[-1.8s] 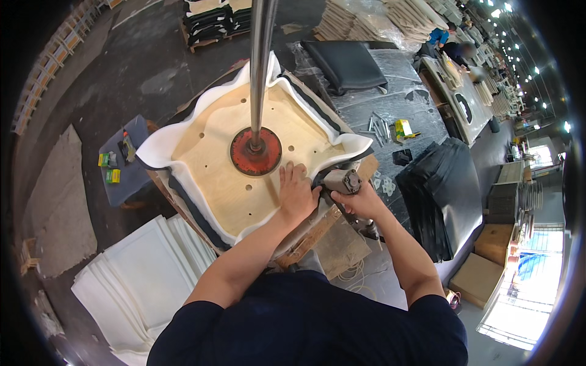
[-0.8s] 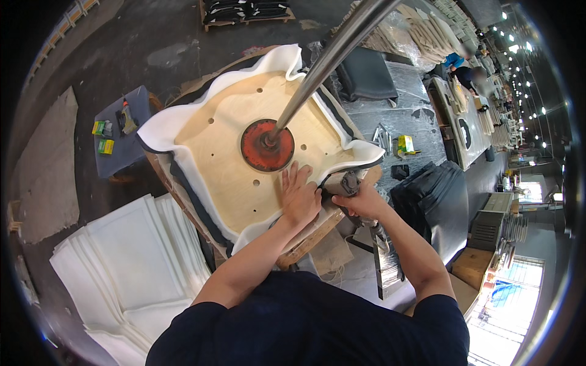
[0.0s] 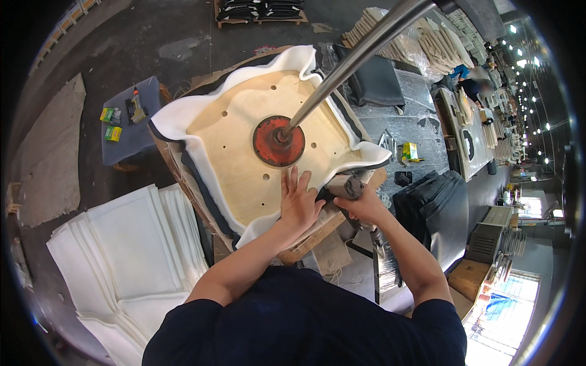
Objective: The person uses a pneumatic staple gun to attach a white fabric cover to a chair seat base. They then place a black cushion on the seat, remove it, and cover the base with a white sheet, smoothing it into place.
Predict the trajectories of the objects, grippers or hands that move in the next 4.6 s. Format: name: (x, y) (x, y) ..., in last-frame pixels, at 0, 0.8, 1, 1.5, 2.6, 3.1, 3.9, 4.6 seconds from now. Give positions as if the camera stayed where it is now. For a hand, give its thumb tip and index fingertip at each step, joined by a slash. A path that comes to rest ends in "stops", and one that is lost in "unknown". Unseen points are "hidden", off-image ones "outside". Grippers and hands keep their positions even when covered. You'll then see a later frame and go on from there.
pneumatic staple gun: (344, 188) (337, 194) (341, 194) (339, 200) (333, 201) (329, 204) (325, 207) (364, 190)
left hand: (319, 199)/(314, 196) (316, 201)/(311, 195) (314, 207)/(307, 199) (314, 204)/(305, 200) (304, 207)/(302, 203) (302, 208)/(297, 183) (292, 202)/(295, 179) (259, 227)/(265, 220)
right hand: (334, 202)/(340, 195) (328, 207)/(333, 199) (330, 208)/(333, 194) (328, 215)/(329, 195) (322, 214)/(325, 198) (318, 218)/(322, 198) (313, 223)/(318, 209) (356, 193)/(365, 166)

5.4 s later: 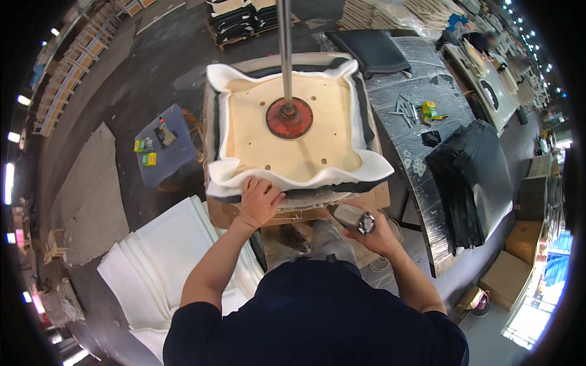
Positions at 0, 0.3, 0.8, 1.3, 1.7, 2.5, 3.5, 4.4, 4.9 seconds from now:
pneumatic staple gun: (353, 219) (364, 196) (369, 191) (375, 185) (366, 171) (355, 160) (355, 169) (364, 166) (329, 183)
left hand: (284, 195)/(277, 192) (291, 185)/(282, 188) (335, 190)/(331, 181) (336, 176)/(333, 175) (335, 167)/(330, 167) (335, 166)/(330, 167) (296, 207)/(293, 198) (307, 188)/(300, 190) (309, 182)/(302, 186)
right hand: (344, 234)/(346, 202) (350, 204)/(360, 179) (357, 196)/(366, 173) (360, 190)/(372, 168) (353, 181)/(357, 170) (344, 168)/(350, 170) (342, 179)/(349, 156) (350, 176)/(358, 154) (316, 193)/(324, 176)

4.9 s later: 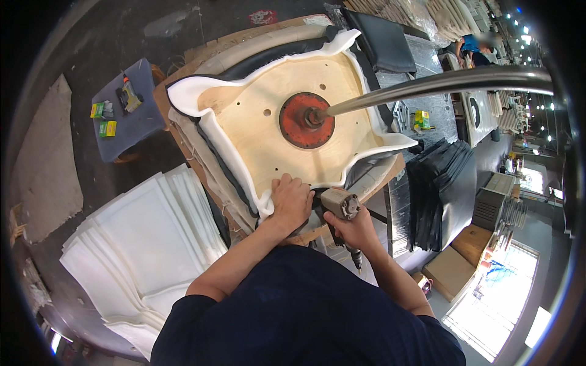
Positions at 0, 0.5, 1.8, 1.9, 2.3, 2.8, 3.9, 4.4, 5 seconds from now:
pneumatic staple gun: (339, 204) (334, 197) (368, 169) (368, 169) (363, 173) (365, 180) (359, 186) (369, 196) (359, 192)
left hand: (313, 194)/(306, 196) (308, 192)/(304, 192) (344, 178)/(340, 174) (343, 179)/(339, 175) (344, 179)/(339, 175) (341, 182)/(336, 177) (335, 189)/(330, 187) (333, 191)/(326, 183) (332, 186)/(327, 184)
right hand: (326, 215)/(332, 192) (321, 212)/(329, 191) (356, 180)/(362, 170) (356, 182)/(361, 173) (354, 187)/(359, 176) (354, 193)/(357, 181) (348, 199)/(353, 179) (357, 208)/(362, 185) (348, 206)/(351, 182)

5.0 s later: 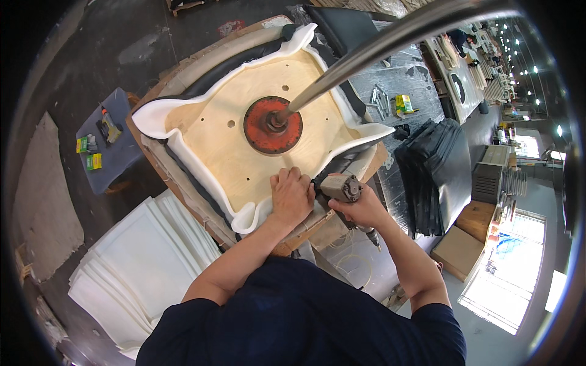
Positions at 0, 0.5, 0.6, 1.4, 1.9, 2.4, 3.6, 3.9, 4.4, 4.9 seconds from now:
pneumatic staple gun: (340, 188) (335, 184) (339, 186) (338, 190) (332, 195) (335, 196) (336, 203) (328, 200) (327, 199) (315, 197)
left hand: (312, 187)/(306, 186) (309, 191)/(305, 188) (309, 189)/(305, 185) (309, 185)/(304, 183) (308, 187)/(307, 185) (309, 183)/(305, 180) (301, 186)/(299, 182) (302, 188)/(300, 184) (302, 184)/(300, 183) (293, 178)/(290, 176)
right hand: (330, 205)/(330, 179) (327, 201)/(329, 176) (329, 204)/(331, 178) (326, 206)/(329, 181) (321, 210)/(324, 184) (323, 211)/(327, 186) (322, 216)/(327, 193) (315, 215)/(318, 192) (315, 214)/(319, 198) (304, 214)/(308, 194)

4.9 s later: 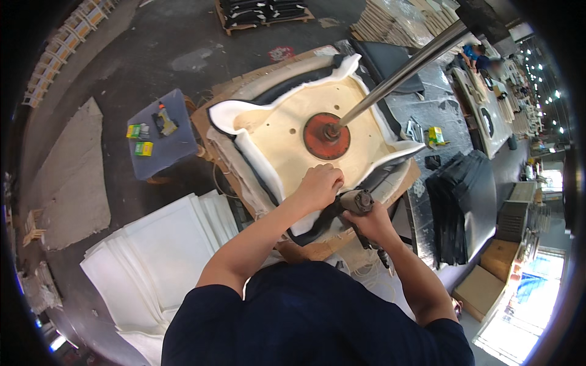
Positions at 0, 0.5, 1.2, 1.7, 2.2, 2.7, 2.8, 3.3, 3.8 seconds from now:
pneumatic staple gun: (355, 203) (386, 188) (375, 228) (377, 220) (385, 198) (379, 195) (379, 196) (378, 183) (382, 196)
left hand: (338, 184)/(336, 182) (292, 210)/(292, 201) (342, 209)/(342, 204) (356, 200)/(352, 199) (360, 198)/(356, 198) (359, 203)/(356, 201) (360, 203)/(356, 200) (322, 223)/(318, 215) (332, 217)/(326, 214)
right hand: (345, 216)/(350, 200) (377, 194)/(387, 169) (363, 233)/(371, 215) (366, 227)/(375, 211) (374, 205)/(377, 207) (368, 203)/(374, 202) (368, 203)/(375, 200) (367, 192)/(375, 193) (371, 210)/(378, 208)

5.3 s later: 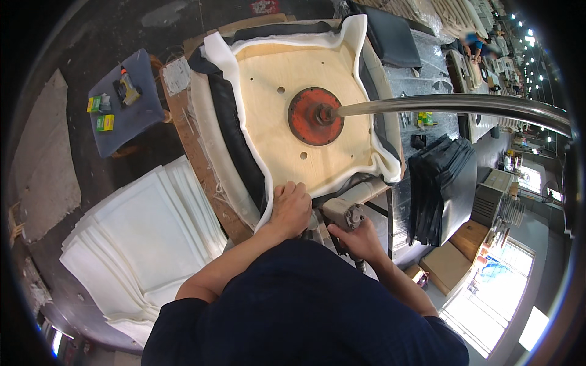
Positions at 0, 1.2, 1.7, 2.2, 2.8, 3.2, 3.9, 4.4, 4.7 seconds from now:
pneumatic staple gun: (342, 214) (338, 203) (336, 204) (376, 196) (369, 177) (370, 174) (367, 181) (363, 182) (360, 184)
left hand: (310, 206)/(306, 206) (313, 205)/(310, 204) (312, 206)/(309, 205) (344, 187)/(341, 179) (348, 180)/(344, 177) (346, 183)/(339, 180) (342, 184)/(336, 180) (337, 188)/(333, 182) (336, 189)/(331, 184)
right hand: (330, 228)/(333, 212) (326, 219)/(332, 208) (323, 218)/(330, 202) (362, 205)/(366, 202) (360, 189)/(369, 189) (359, 186)/(367, 182) (355, 195)/(362, 193) (351, 197)/(359, 190) (348, 196)/(356, 188)

